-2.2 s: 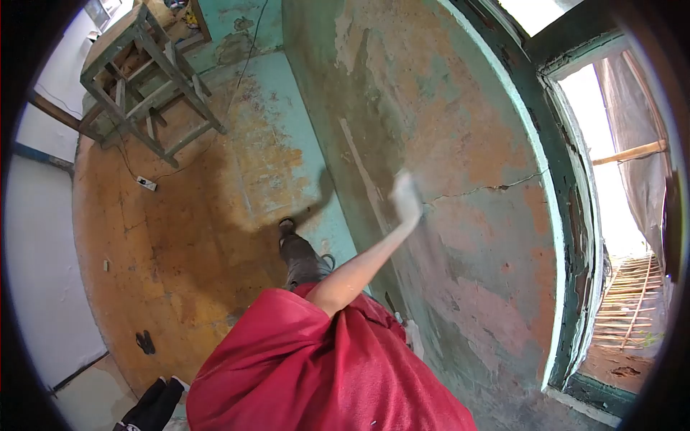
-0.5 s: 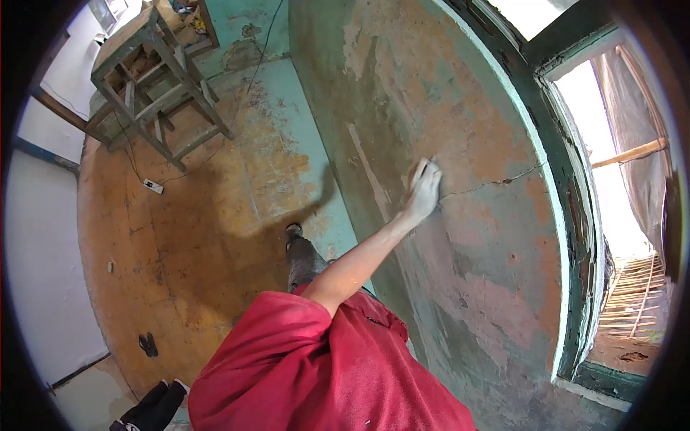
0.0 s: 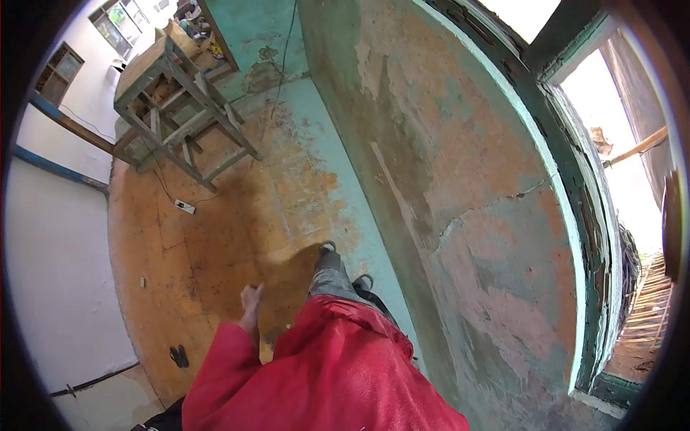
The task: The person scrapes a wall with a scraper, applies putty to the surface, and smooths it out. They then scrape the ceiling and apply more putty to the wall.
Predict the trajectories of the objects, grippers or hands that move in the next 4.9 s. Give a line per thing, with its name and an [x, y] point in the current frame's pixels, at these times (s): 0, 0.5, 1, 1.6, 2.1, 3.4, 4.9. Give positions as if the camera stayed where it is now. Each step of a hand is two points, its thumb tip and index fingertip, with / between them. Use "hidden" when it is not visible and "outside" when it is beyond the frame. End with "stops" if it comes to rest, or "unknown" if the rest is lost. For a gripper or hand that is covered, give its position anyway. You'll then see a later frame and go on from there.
metal paint scraper: hidden [396, 300] [400, 216] [420, 171] stops
left hand: [264, 284]/[258, 288] [244, 237]/[239, 237] [335, 192]/[338, 184] [423, 173]/[417, 155] [424, 175]/[421, 171] [425, 179]/[417, 193] [425, 176]/[424, 189]
right hand: [429, 337]/[425, 343] [394, 303]/[390, 309] [391, 236]/[404, 229] [414, 192]/[423, 187] [413, 191]/[421, 186] [412, 197]/[422, 191] [412, 189]/[423, 181]

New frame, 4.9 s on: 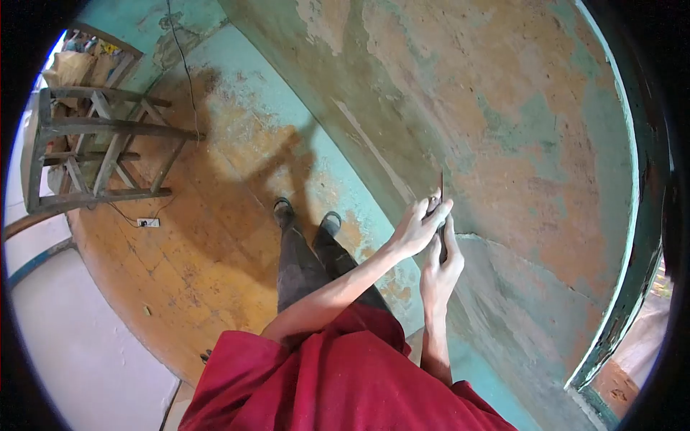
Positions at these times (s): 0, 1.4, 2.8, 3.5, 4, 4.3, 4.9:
metal paint scraper: [442, 195] [403, 125] [395, 118] [391, 109] [391, 108] [394, 106] [386, 99]
left hand: [444, 195]/[440, 206] [410, 121]/[403, 140] [409, 124]/[399, 139] [399, 113]/[392, 129] [395, 113]/[392, 123] [399, 113]/[390, 125] [397, 102]/[385, 121]
right hand: [433, 229]/[443, 206] [402, 155]/[407, 133] [397, 165]/[406, 142] [391, 146]/[400, 122] [385, 143]/[394, 123] [387, 140]/[397, 117] [382, 133]/[392, 115]

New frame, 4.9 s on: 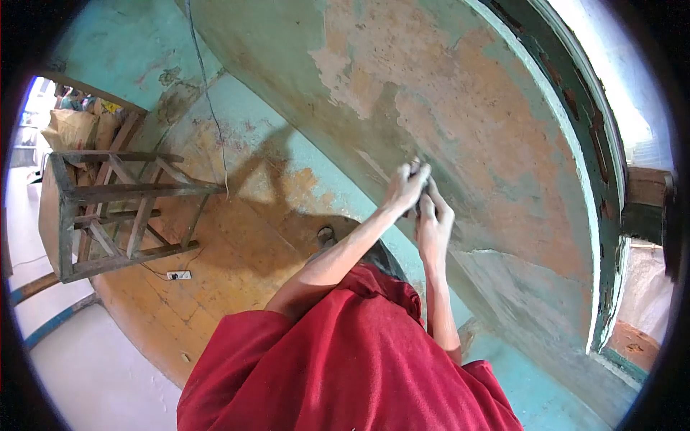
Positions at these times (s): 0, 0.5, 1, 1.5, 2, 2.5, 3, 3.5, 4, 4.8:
metal paint scraper: [418, 166] [425, 174] [413, 167] [405, 160] [406, 162] [395, 160] [397, 157] [403, 156] [420, 162] [433, 176]
left hand: [426, 166]/[416, 179] [426, 172]/[418, 183] [415, 165]/[412, 177] [410, 164]/[409, 176] [412, 165]/[411, 174] [408, 161]/[406, 170] [408, 159]/[407, 168] [409, 156]/[408, 169] [428, 165]/[422, 173] [438, 176]/[426, 191]
right hand: [424, 199]/[425, 180] [426, 204]/[428, 186] [417, 198]/[419, 181] [412, 196]/[414, 177] [409, 194]/[414, 177] [409, 187]/[413, 169] [410, 187]/[413, 169] [411, 185]/[415, 168] [427, 198]/[431, 175] [436, 211]/[437, 187]

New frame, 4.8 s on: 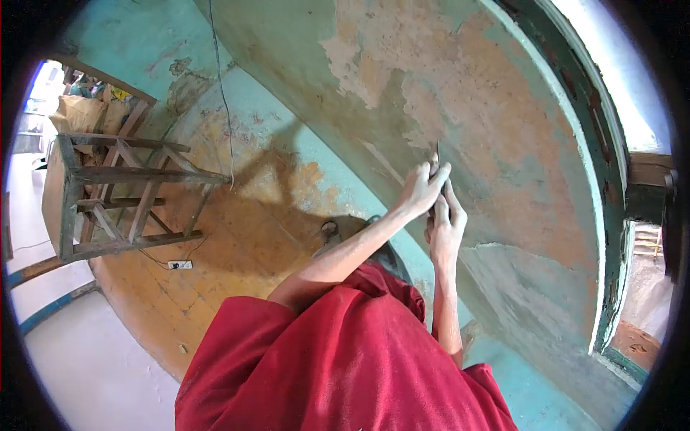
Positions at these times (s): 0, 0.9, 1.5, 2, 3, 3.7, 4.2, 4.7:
metal paint scraper: [438, 162] [433, 156] [427, 145] [429, 142] [418, 138] [420, 138] [419, 142] [408, 130]
left hand: [443, 162]/[431, 178] [436, 157]/[427, 171] [432, 149]/[425, 161] [435, 143]/[425, 155] [427, 139]/[416, 152] [428, 139]/[416, 156] [433, 142]/[418, 158] [418, 130]/[407, 149]
right hand: [441, 194]/[442, 172] [437, 187]/[438, 167] [431, 178]/[434, 157] [432, 173]/[433, 152] [423, 176]/[428, 153] [424, 174]/[426, 154] [427, 173]/[428, 157] [415, 160]/[417, 141]

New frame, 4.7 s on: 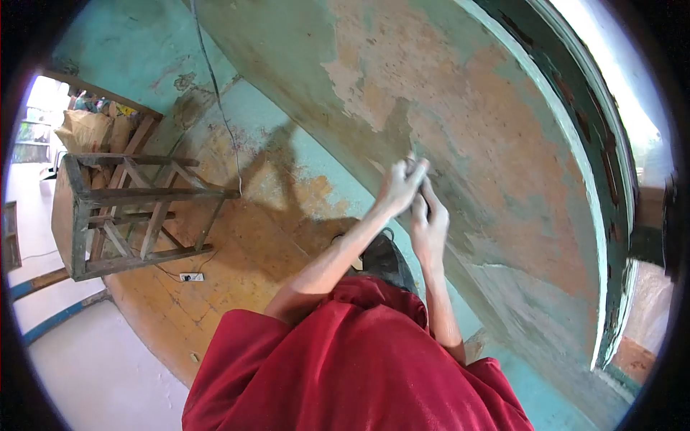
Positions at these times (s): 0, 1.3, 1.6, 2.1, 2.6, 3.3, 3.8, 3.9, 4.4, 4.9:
metal paint scraper: [414, 161] [410, 148] [413, 148] [407, 144] [403, 148] [422, 167] [429, 167] [410, 160] stops
left hand: [424, 160]/[414, 177] [420, 147]/[411, 167] [417, 148]/[410, 166] [411, 141]/[405, 160] [409, 149]/[403, 168] [433, 169]/[423, 188] [432, 166]/[424, 185] [425, 161]/[418, 182] [423, 160]/[417, 180] [422, 158]/[413, 177]
right hand: [421, 194]/[423, 173] [417, 188]/[419, 168] [418, 186]/[419, 164] [410, 177]/[410, 158] [408, 182]/[408, 163] [431, 202]/[434, 183] [431, 199]/[434, 181] [424, 195]/[427, 178] [423, 194]/[425, 176] [420, 189]/[423, 171]

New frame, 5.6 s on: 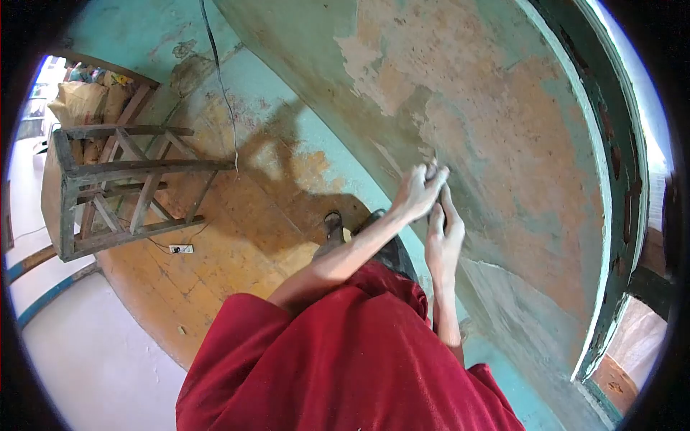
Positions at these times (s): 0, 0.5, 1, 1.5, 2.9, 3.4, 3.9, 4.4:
metal paint scraper: [437, 166] [425, 159] [421, 156] [420, 156] [433, 172] [427, 171] [424, 165] [438, 178]
left hand: [443, 168]/[429, 183] [435, 162]/[423, 180] [431, 159]/[421, 176] [434, 162]/[422, 182] [436, 172]/[425, 187] [431, 172]/[421, 185] [428, 167]/[416, 179] [445, 181]/[435, 195]
right hand: [438, 205]/[444, 184] [433, 197]/[436, 178] [428, 194]/[431, 176] [431, 199]/[435, 178] [429, 205]/[435, 185] [426, 206]/[433, 185] [424, 200]/[430, 179] [440, 218]/[446, 194]

